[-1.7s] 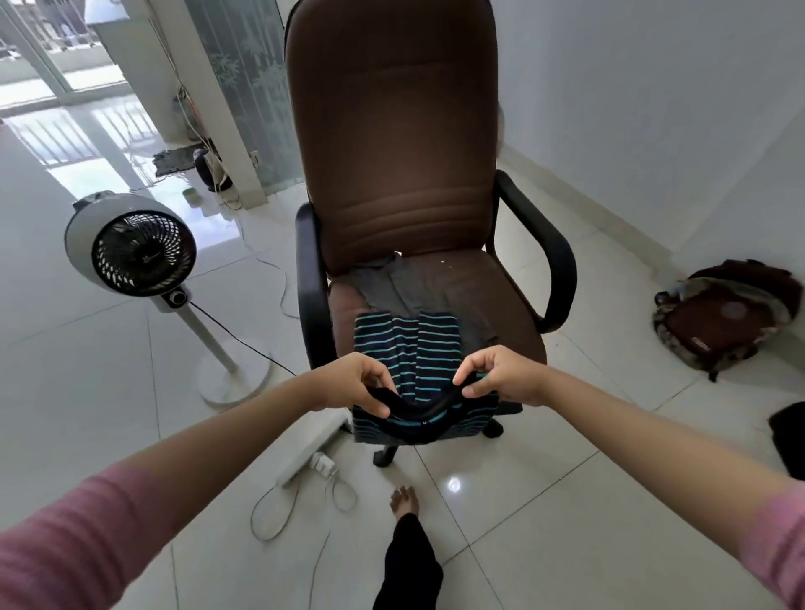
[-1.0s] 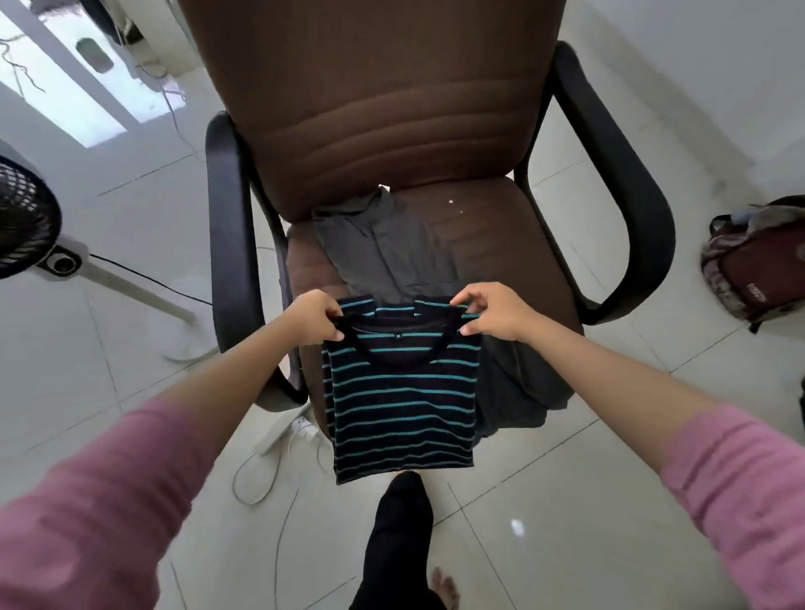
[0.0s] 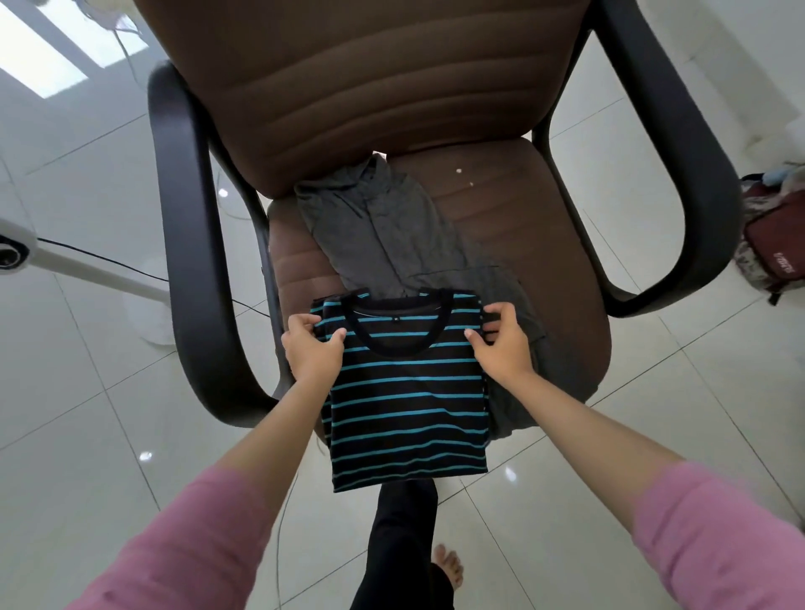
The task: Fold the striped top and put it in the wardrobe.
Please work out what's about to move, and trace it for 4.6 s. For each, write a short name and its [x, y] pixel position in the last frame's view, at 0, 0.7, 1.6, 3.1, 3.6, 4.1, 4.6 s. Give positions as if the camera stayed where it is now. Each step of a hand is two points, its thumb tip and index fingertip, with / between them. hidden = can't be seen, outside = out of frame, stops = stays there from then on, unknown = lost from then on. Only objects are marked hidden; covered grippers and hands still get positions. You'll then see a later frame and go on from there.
black top with teal stripes: [404, 392] [404, 402] outside hidden hidden hidden hidden
left hand: [343, 328]/[318, 319] [339, 346]/[346, 333] outside unknown
right hand: [467, 331]/[483, 312] [465, 360]/[464, 327] outside unknown

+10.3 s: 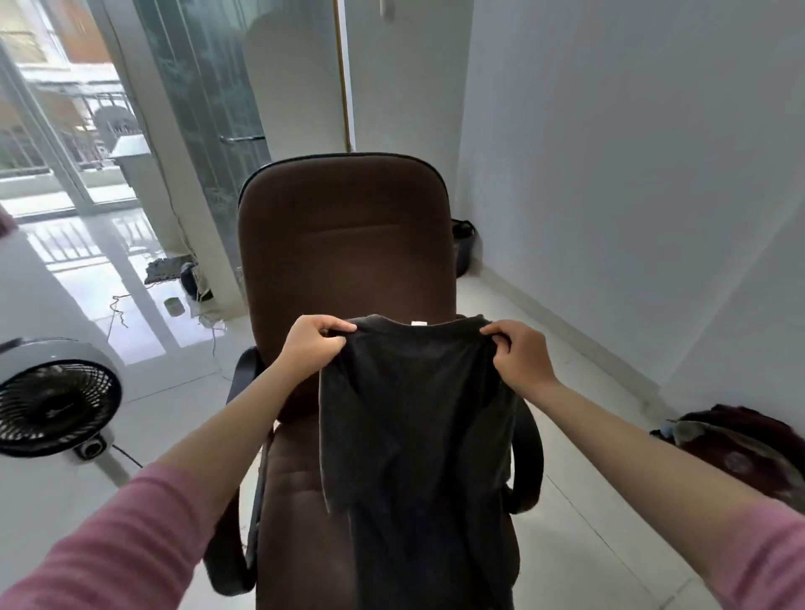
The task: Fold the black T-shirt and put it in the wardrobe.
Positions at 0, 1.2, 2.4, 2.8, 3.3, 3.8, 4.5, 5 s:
black Indonesia print T-shirt: [421, 484] [465, 608] outside [406, 532] [379, 501] [363, 555] [335, 585] outside
left hand: [339, 343]/[355, 331] [359, 336]/[379, 338] [324, 345]/[317, 360] [300, 160]/[305, 164] [259, 34]/[248, 10] [331, 78]/[302, 59] [311, 206]/[354, 218] [323, 287]/[342, 259]
right hand: [502, 338]/[483, 334] [648, 399]/[597, 408] [550, 397]/[549, 390] [621, 207]/[617, 193] [606, 61]/[594, 61] [461, 140]/[437, 126] [394, 272]/[380, 280] [410, 276]/[388, 291]

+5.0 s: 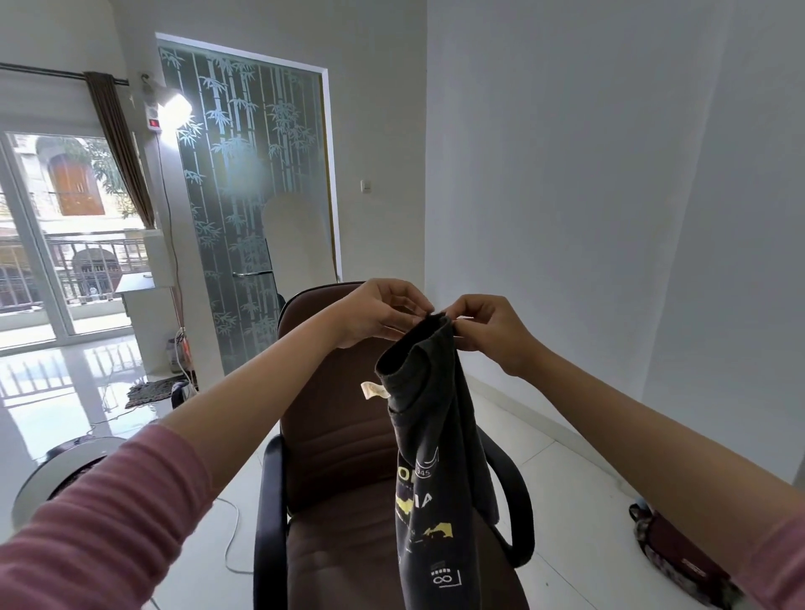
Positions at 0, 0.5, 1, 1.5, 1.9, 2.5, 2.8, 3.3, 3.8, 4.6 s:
black Indonesia print T-shirt: [438, 491] [438, 501] [425, 494] [421, 465] [447, 469] [447, 485] [432, 483] [433, 477] [433, 488] [433, 505]
left hand: [419, 326]/[430, 314] [427, 314]/[428, 313] [366, 295]/[367, 295] [336, 301]/[340, 302] [327, 346]/[331, 338] [337, 336]/[351, 335] [337, 319]/[354, 317] [349, 320]/[356, 313] [353, 327]/[355, 316] [343, 343]/[354, 332]
right hand: [447, 323]/[443, 325] [449, 320]/[449, 323] [491, 299]/[486, 298] [501, 295]/[499, 287] [539, 303]/[494, 304] [529, 313]/[524, 308] [519, 322]/[512, 318] [495, 326]/[512, 323] [493, 326]/[493, 315] [489, 339]/[494, 327]

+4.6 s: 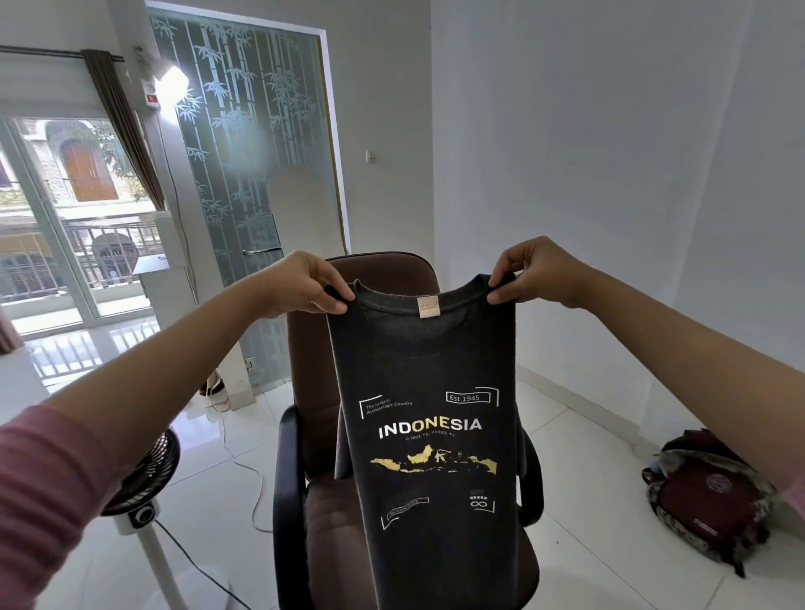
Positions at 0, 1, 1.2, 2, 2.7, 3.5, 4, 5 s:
black Indonesia print T-shirt: [434, 465] [427, 486] [427, 487] [403, 489] [365, 483] [390, 356] [401, 342] [467, 584]
left hand: [341, 309]/[351, 299] [348, 317]/[342, 301] [351, 323]/[334, 302] [329, 325]/[335, 316] [302, 312]/[301, 301] [340, 267]/[343, 255] [359, 294]/[364, 283] outside/[439, 599]
right hand: [490, 302]/[494, 289] [492, 305]/[501, 288] [491, 309]/[499, 291] [471, 310]/[464, 307] [432, 293]/[421, 285] [408, 257]/[407, 247] [419, 283]/[419, 273] [500, 566]/[499, 551]

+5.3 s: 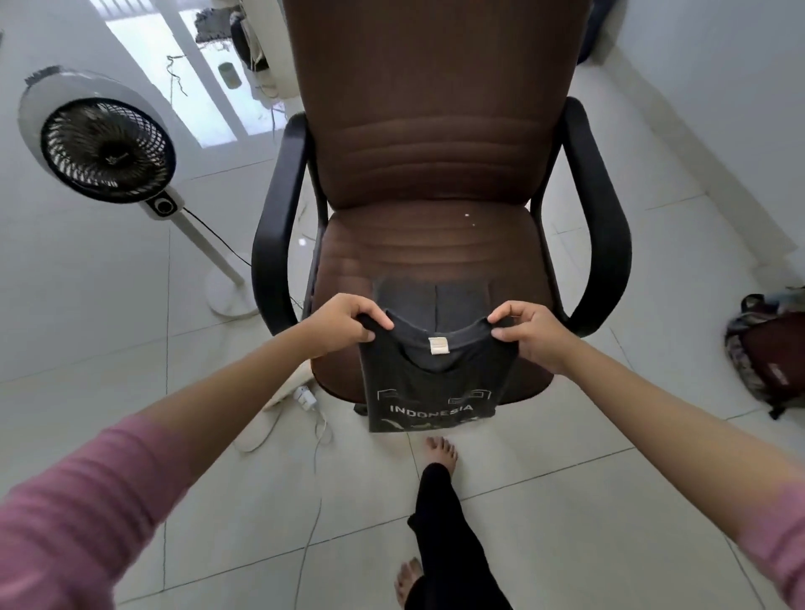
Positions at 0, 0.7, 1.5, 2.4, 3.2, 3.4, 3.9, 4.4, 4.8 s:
black Indonesia print T-shirt: [435, 377] [429, 347] [428, 342] [432, 314] hidden hidden hidden hidden hidden
left hand: [369, 337]/[390, 330] [377, 288]/[371, 277] [387, 315]/[389, 306] [378, 258]/[404, 226] unknown
right hand: [492, 337]/[491, 327] [467, 288]/[481, 279] [468, 312]/[466, 301] [534, 339]/[565, 304] unknown

